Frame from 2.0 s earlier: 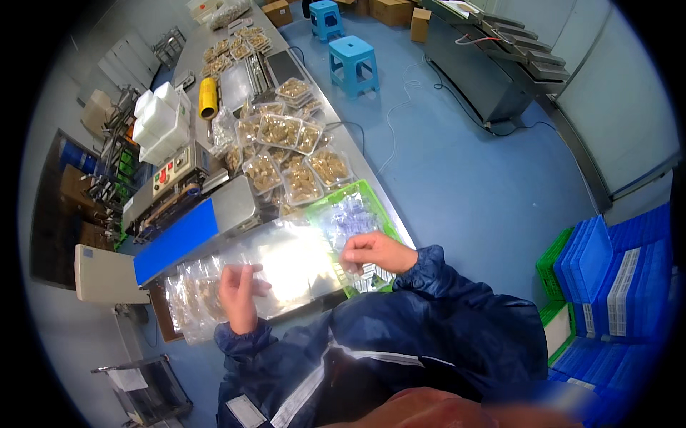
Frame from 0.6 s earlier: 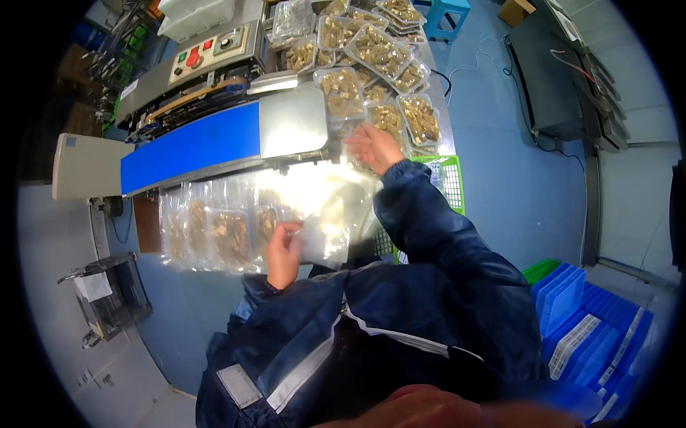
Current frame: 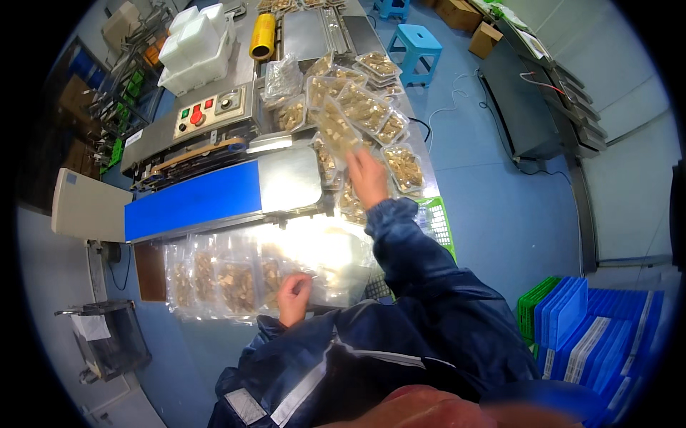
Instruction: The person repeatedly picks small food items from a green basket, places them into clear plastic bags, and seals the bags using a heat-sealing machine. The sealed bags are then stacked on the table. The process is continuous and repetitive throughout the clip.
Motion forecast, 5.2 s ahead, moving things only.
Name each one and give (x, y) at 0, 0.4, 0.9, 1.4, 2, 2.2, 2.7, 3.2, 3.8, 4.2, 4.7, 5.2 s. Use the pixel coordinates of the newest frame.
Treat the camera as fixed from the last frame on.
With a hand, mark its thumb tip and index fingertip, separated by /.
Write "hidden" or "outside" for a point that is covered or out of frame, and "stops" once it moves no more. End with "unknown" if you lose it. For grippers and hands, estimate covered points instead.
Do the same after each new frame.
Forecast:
clear tray of dried food: (338, 128) (370, 306) (415, 272) (396, 306) (396, 283) (400, 287) (393, 294) (419, 289) (403, 288) (401, 294) (404, 274) (403, 263)
clear plastic bag: (334, 267) (362, 277) (392, 277) (361, 276) (363, 265) (370, 271) (369, 272) (398, 276) (380, 265) (377, 272) (398, 265) (399, 256)
left hand: (309, 284)/(307, 280) (342, 266)/(338, 260) (364, 283)/(365, 275) (345, 276)/(340, 274) (356, 290)/(355, 285) (361, 292)/(359, 287) (357, 295)/(354, 291) (369, 296)/(370, 291) (367, 283)/(357, 276) (369, 288)/(364, 283) (399, 280)/(398, 275) (408, 279)/(406, 279)
right hand: (352, 157)/(357, 165) (407, 290)/(408, 299) (434, 284)/(431, 289) (429, 292)/(433, 300) (423, 283)/(421, 287) (424, 286)/(422, 291) (411, 290)/(410, 296) (444, 299)/(435, 303) (418, 293)/(414, 298) (418, 294)/(415, 300) (416, 286)/(412, 290) (412, 284)/(413, 284)

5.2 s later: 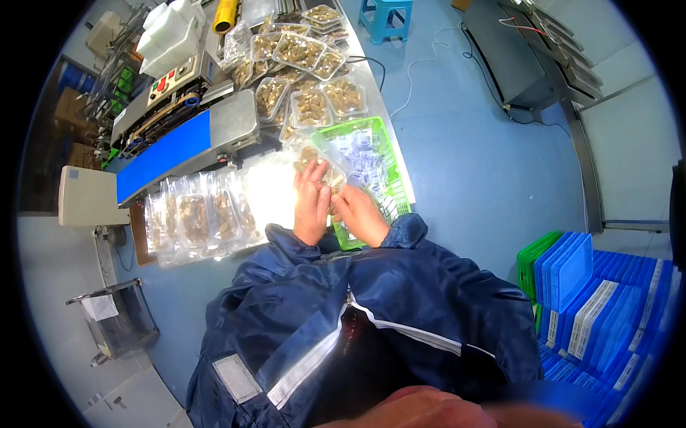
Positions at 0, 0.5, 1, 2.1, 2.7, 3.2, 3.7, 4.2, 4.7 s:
clear tray of dried food: (320, 171) (320, 149) (313, 196) (258, 206) (263, 214) (269, 227) (231, 227) (170, 238) (158, 220)
clear plastic bag: (317, 165) (322, 151) (319, 196) (264, 198) (272, 208) (267, 226) (229, 221) (166, 229) (159, 217)
clear plastic bag: hidden hidden hidden hidden hidden hidden hidden (274, 187) (223, 146)
left hand: (326, 188)/(326, 188) (327, 188)/(314, 165) (279, 179)/(300, 179) (223, 211)/(231, 202) (230, 219)/(246, 206) (227, 243)/(245, 222) (201, 243)/(212, 226) (160, 255)/(164, 247) (157, 208)/(138, 202)
right hand: (337, 196)/(342, 198) (353, 179)/(351, 180) (355, 189)/(354, 187) (348, 200)/(355, 191) (341, 169)/(334, 162) (290, 209)/(282, 199) (293, 175)/(291, 165) (289, 180)/(288, 169) (230, 145)/(235, 142)

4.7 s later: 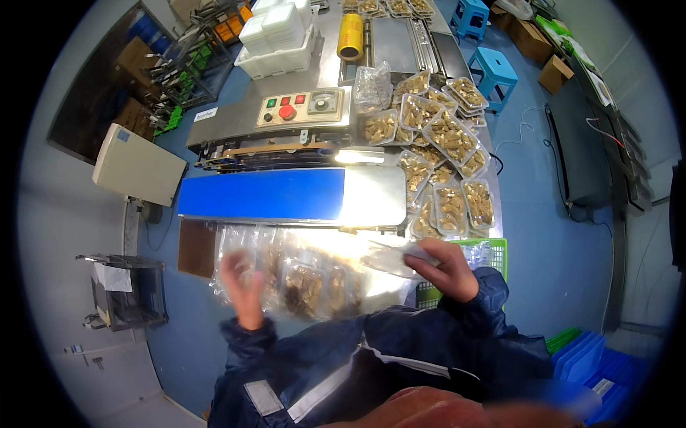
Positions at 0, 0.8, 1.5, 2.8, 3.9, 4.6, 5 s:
clear tray of dried food: (450, 136) (450, 136) (450, 136) (447, 327) (439, 281) (455, 286) (391, 270)
clear plastic bag: (394, 259) (403, 290) (385, 282) (417, 288) (428, 272) (449, 281) (394, 264)
left hand: (262, 276)/(231, 256) (394, 301)/(379, 281) (362, 282)/(357, 278) (421, 294)/(419, 288) (455, 321)/(455, 317) (438, 281)/(429, 261) (367, 283)/(369, 271)
right hand: (408, 265)/(410, 260) (436, 314)/(439, 310) (439, 266)/(439, 261) (476, 324)/(461, 322) (450, 305)/(453, 300) (491, 303)/(490, 296) (463, 315)/(469, 310)

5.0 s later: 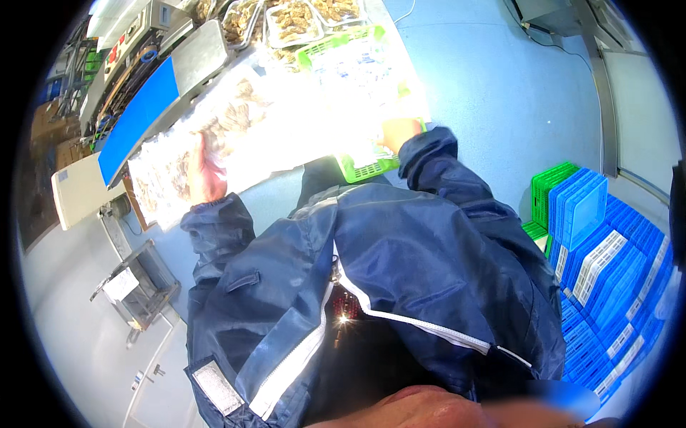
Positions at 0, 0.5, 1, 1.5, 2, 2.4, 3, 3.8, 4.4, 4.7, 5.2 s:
clear tray of dried food: (241, 112) (250, 133) (247, 140) (272, 148) (178, 171) (168, 171) (163, 176) stops
clear plastic bag: (249, 105) (258, 122) (255, 132) (271, 140) (181, 164) (170, 164) (164, 171) stops
clear plastic bag: hidden hidden hidden hidden (268, 117) (261, 116) (229, 139) (238, 117) (237, 123) (240, 126) (241, 120)
left hand: (199, 136)/(208, 123) (212, 149)/(220, 140) (211, 159)/(221, 147) (236, 174)/(239, 157) (176, 209)/(175, 198) (167, 203)/(162, 208) (226, 153)/(220, 139) (236, 142)/(236, 135) (220, 166)/(220, 157) (221, 169)/(221, 162) (224, 152)/(222, 151)
right hand: (379, 135)/(387, 128) (369, 81)/(367, 75) (338, 60)/(347, 58) (285, 109)/(284, 97) (284, 90)/(291, 78) (287, 90)/(288, 78) (269, 125)/(272, 122) (247, 129)/(252, 124) outside outside outside

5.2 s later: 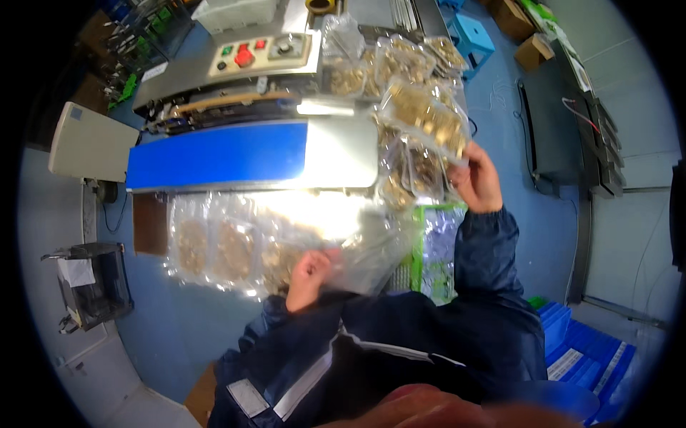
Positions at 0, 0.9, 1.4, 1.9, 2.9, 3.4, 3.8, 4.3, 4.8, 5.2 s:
clear tray of dried food: (424, 118) (452, 299) (467, 294) (444, 286) (439, 297) (435, 283) (461, 291) (383, 269) (364, 279) (348, 290)
clear plastic bag: (370, 251) (417, 273) (435, 277) (418, 271) (426, 279) (428, 275) (454, 282) (379, 254) (365, 263) (351, 277)
left hand: (331, 267)/(329, 265) (401, 281)/(399, 270) (404, 286)/(403, 281) (392, 284)/(389, 274) (412, 287)/(413, 285) (445, 302)/(446, 298) (414, 280)/(409, 253) (334, 283)/(330, 267) (319, 286)/(323, 273) (308, 297)/(314, 282)
right hand: (469, 151)/(459, 148) (455, 303)/(450, 300) (466, 297)/(466, 300) (448, 291)/(450, 295) (435, 299)/(437, 294) (436, 285)/(430, 281) (475, 292)/(471, 289) (410, 284)/(415, 276) (428, 243)/(432, 238) (427, 244)/(430, 236)

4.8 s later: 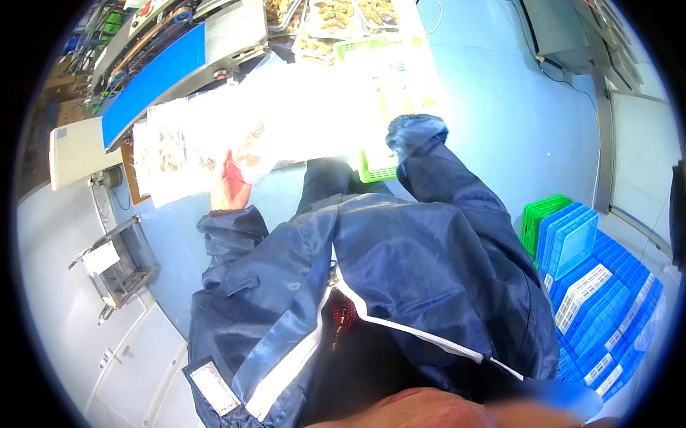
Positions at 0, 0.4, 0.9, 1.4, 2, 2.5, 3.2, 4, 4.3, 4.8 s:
clear tray of dried food: (260, 128) (258, 149) (275, 166) (271, 176) (281, 153) (281, 129) (281, 129) (281, 129) (281, 129) hidden
clear plastic bag: (268, 116) (264, 137) (271, 158) (273, 163) (281, 141) (281, 118) (281, 118) (281, 118) (281, 118) hidden
clear plastic bag: hidden hidden hidden hidden (279, 99) (337, 80) (312, 100) (270, 55) (253, 88) (256, 110)
left hand: (227, 151)/(236, 140) (229, 171)/(240, 156) (249, 187)/(262, 164) (262, 201)/(268, 181) (277, 183)/(286, 167) (285, 169)/(287, 164) (299, 121)/(283, 108) (223, 100)/(235, 89) (197, 127)/(196, 105) (208, 143)/(205, 138)
right hand: (374, 95)/(380, 91) (372, 96)/(377, 89) (309, 130)/(297, 114) (303, 69)/(305, 65) (305, 79)/(299, 67) (373, 82)/(380, 13) (349, 119)/(356, 115) (229, 93)/(228, 86) outside outside

